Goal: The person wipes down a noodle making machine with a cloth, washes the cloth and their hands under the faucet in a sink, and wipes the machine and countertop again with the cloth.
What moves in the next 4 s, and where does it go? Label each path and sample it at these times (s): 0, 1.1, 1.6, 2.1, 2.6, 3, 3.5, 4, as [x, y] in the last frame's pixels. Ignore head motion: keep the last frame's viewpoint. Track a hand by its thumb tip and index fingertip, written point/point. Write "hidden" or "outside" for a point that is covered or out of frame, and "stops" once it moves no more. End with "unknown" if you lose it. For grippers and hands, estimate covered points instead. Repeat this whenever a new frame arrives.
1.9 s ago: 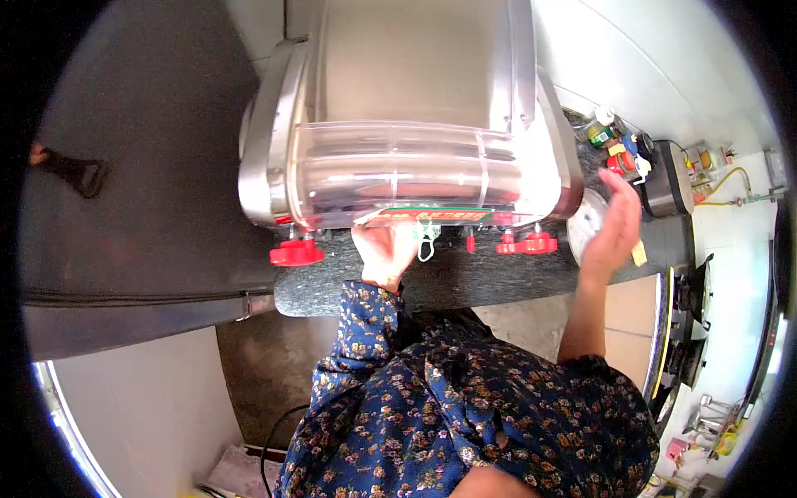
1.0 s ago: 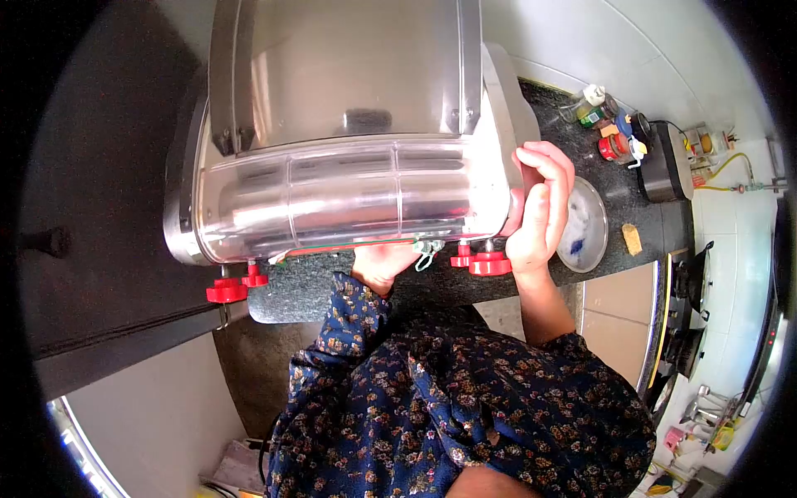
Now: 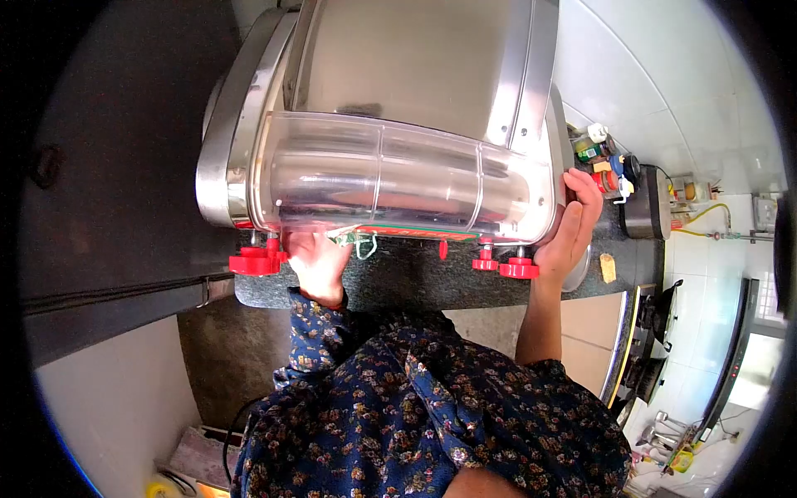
green and white zigzag cloth: [354, 239] [392, 247] [413, 264] [435, 251] [426, 236] [386, 229] [367, 214] [356, 221]
left hand: [287, 217]/[306, 194] [308, 213]/[339, 190] [340, 211]/[392, 200] [375, 194]/[427, 190] [363, 182]/[394, 175] [305, 184]/[336, 165] [295, 195]/[305, 186] [284, 197]/[309, 195]
right hand: [578, 203]/[570, 176] [571, 198]/[561, 172] [556, 206]/[552, 175] [571, 200]/[564, 169] [583, 194]/[574, 165] stops

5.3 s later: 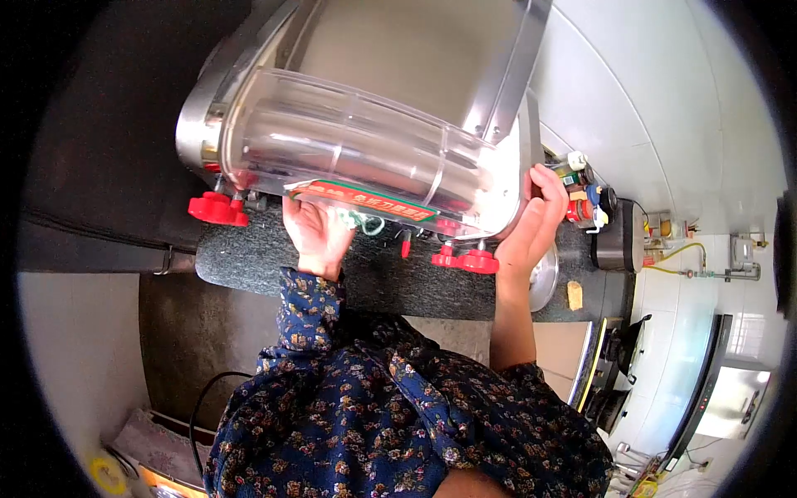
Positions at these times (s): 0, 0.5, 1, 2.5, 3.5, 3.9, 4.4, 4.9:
green and white zigzag cloth: [351, 219] [415, 242] [416, 234] [346, 201] [428, 231] [363, 209] [385, 216] [428, 235]
left hand: [283, 187]/[305, 166] [365, 189]/[415, 187] [371, 170]/[413, 184] [273, 174]/[289, 147] [376, 171]/[424, 172] [297, 175]/[317, 153] [326, 176]/[351, 162] [393, 185]/[426, 183]

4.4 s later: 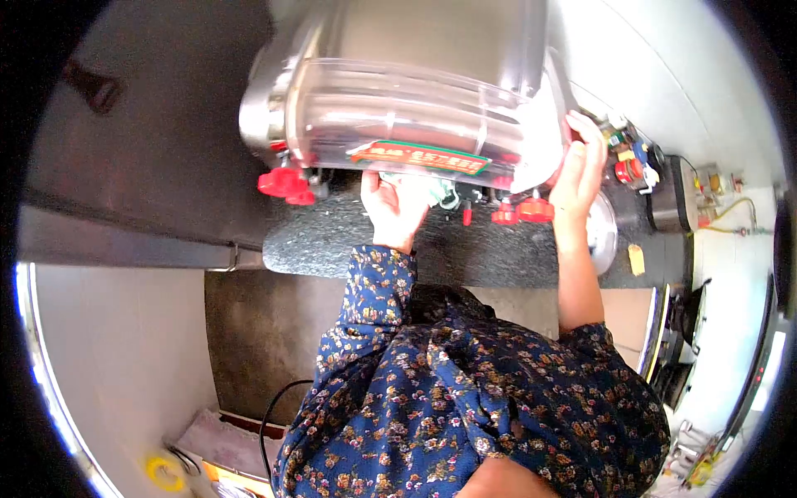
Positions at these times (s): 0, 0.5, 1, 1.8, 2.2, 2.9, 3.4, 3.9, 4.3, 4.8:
green and white zigzag cloth: [433, 189] [478, 204] [440, 202] [480, 200] [424, 191] [471, 202] [440, 211] [399, 244] [460, 226] [574, 38]
left hand: [369, 159]/[391, 142] [436, 158]/[469, 152] [401, 177]/[421, 160] [429, 146]/[467, 144] [353, 160]/[375, 142] [408, 165]/[437, 155] [386, 173]/[424, 168] [340, 230]/[378, 210] [448, 237]/[461, 204] [335, 167]/[262, 117]
right hand: [577, 143]/[571, 120] [566, 144]/[570, 123] [559, 145]/[564, 126] [576, 144]/[571, 122] [584, 147]/[577, 122] [571, 149]/[574, 128] [544, 153]/[551, 130] [574, 202]/[586, 175] [464, 255]/[478, 187] outside

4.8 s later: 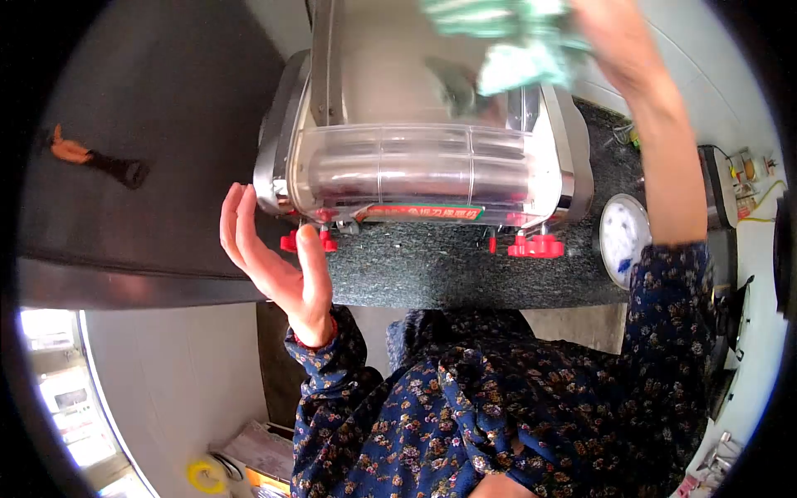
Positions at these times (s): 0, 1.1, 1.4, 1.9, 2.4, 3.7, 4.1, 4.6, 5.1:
green and white zigzag cloth: [517, 40] [525, 156] [442, 161] [446, 163] [409, 148] outside outside outside [519, 136]
left hand: [307, 223]/[246, 190] [349, 356]/[275, 323] [348, 361]/[281, 331] [354, 326]/[292, 295] [338, 331]/[286, 298] [334, 332]/[293, 309] [336, 333]/[295, 311] unknown
right hand: outside [571, 236]/[565, 228] [483, 250]/[477, 237] [482, 230]/[451, 228] [457, 223]/[400, 225] outside outside [497, 3]/outside [532, 179]/[533, 161]

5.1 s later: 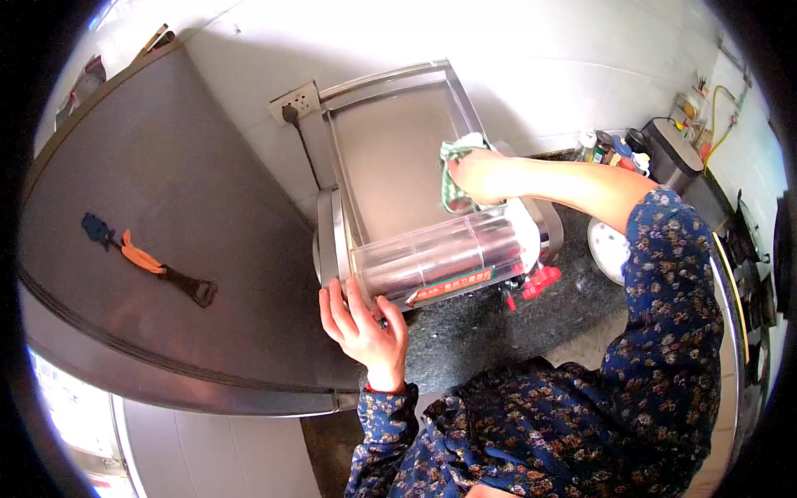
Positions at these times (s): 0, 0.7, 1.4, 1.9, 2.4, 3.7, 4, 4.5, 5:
green and white zigzag cloth: [461, 171] [432, 166] [611, 317] [653, 361] [669, 446] [755, 360] [755, 355] [744, 361] [749, 360]
left hand: [375, 300]/[350, 280] [373, 311]/[350, 289] [389, 305]/[363, 306] [663, 282]/[672, 266] [720, 380]/[732, 370] [759, 355]/[756, 359] [758, 355]/[755, 355] [750, 350]/[750, 347] [758, 346]/[753, 347]
right hand: [476, 193]/[475, 183] [449, 156]/[412, 149] [624, 312]/[615, 302] [664, 368]/[657, 356] [672, 454]/[676, 445] unknown

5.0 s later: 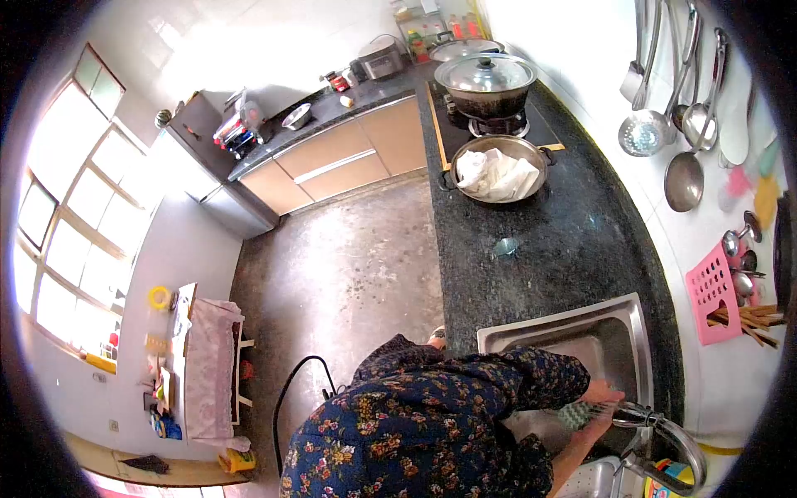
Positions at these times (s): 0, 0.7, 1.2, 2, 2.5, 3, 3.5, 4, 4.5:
green and white zigzag cloth: [579, 412] [576, 408] [574, 404] [569, 398] [568, 401] [583, 403] [578, 401] [572, 399] [576, 407]
left hand: [618, 398]/[612, 394] [576, 404]/[585, 396] [609, 392]/[610, 397] [596, 384]/[595, 392] [597, 392]/[593, 397] [592, 387]/[592, 396] [598, 385]/[597, 401] [601, 394]/[598, 403] [603, 395]/[601, 404]
right hand: [613, 403]/[611, 393] [588, 404]/[594, 404] [601, 409]/[589, 389] [595, 388]/[592, 397] [594, 397]/[589, 400] [587, 403]/[604, 410] [608, 393]/[608, 396] [595, 395]/[596, 399] [595, 399]/[589, 392]

